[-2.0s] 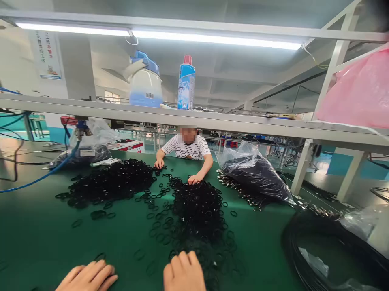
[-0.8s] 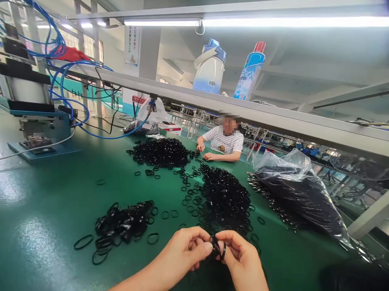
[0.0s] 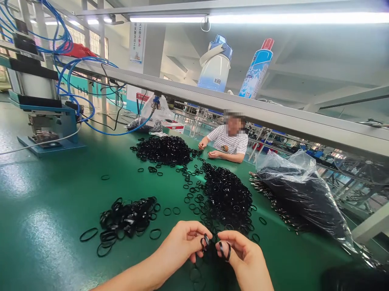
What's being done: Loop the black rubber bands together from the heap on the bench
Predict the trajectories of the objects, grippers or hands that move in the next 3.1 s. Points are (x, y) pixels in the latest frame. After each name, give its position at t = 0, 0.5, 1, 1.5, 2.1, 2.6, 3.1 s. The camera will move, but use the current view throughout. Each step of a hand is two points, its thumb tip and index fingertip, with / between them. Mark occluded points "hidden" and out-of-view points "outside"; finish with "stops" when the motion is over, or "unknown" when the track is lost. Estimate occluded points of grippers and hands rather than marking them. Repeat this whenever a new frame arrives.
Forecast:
looped black rubber bands: (205, 242) (208, 251) (206, 252) (205, 246) hidden hidden hidden
black rubber band: (226, 251) (222, 250) (231, 242) (241, 240) (224, 256) (225, 254) (225, 252)
left hand: (211, 240)/(212, 240) (216, 252)/(214, 253) (210, 255)/(210, 253) (208, 251)/(209, 250) (207, 252)/(213, 246) (211, 245)/(210, 251) (213, 251)/(214, 239)
right hand: (219, 243)/(217, 238) (219, 239)/(217, 237) (227, 239)/(222, 243) (238, 235)/(234, 234) (217, 251)/(218, 254) (218, 244)/(220, 252) (218, 245)/(220, 249)

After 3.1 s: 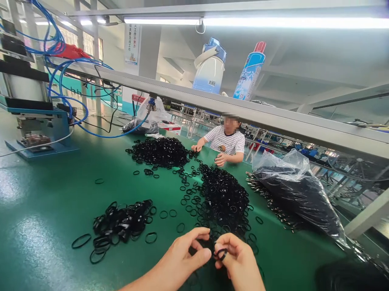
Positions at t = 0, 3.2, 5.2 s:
left hand: (209, 253)/(211, 241) (161, 195)/(159, 200) unknown

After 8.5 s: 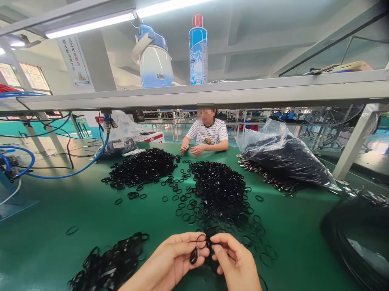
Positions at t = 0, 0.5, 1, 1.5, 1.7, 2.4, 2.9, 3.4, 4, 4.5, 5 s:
looped black rubber bands: (197, 249) (199, 250) (196, 247) (199, 255) (203, 250) (203, 254) (191, 242) (202, 243) (206, 247) stops
left hand: (201, 245)/(207, 238) (205, 250)/(205, 238) (204, 242)/(204, 243) (198, 244)/(204, 235) (201, 249)/(206, 245) (204, 251)/(201, 257) (192, 246)/(192, 253) (202, 244)/(202, 250) (206, 246)/(210, 256) (207, 246)/(206, 252) (206, 250)/(203, 255)
right hand: (215, 243)/(210, 243) (218, 241)/(213, 238) (229, 235)/(223, 234) (209, 258)/(202, 261) (211, 250)/(207, 258) (208, 252)/(205, 261) (228, 232)/(226, 237) (215, 240)/(215, 228) (208, 250)/(207, 236) (207, 251)/(208, 246) (203, 256)/(206, 248)

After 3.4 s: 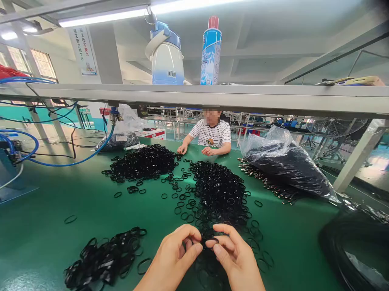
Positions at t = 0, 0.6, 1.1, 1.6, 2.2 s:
looped black rubber bands: (201, 242) (205, 247) (205, 250) (204, 248) (204, 254)
left hand: (201, 244)/(200, 250) (205, 246)/(208, 256) (205, 246)/(204, 252) (204, 250)/(201, 255) (201, 252)/(201, 255)
right hand: (214, 240)/(214, 229) (207, 250)/(206, 236) (206, 251)/(206, 246) (201, 255)/(205, 248) (205, 259)/(204, 252)

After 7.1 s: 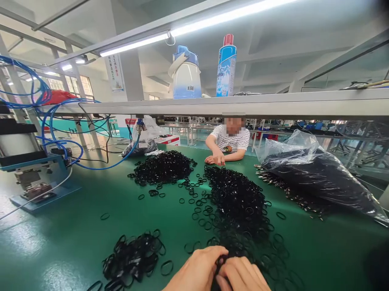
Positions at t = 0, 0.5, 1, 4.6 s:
left hand: (223, 277)/(232, 267) (160, 240)/(163, 240) (223, 250)/(221, 246) (205, 255)/(210, 267)

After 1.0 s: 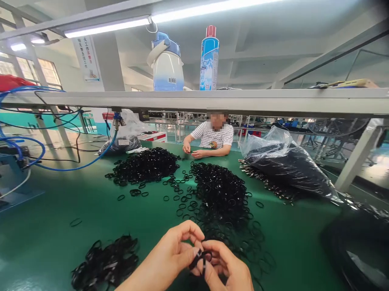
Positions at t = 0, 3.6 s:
left hand: (203, 245)/(202, 241) (186, 252)/(192, 263)
right hand: (200, 257)/(199, 251) (220, 258)/(221, 260)

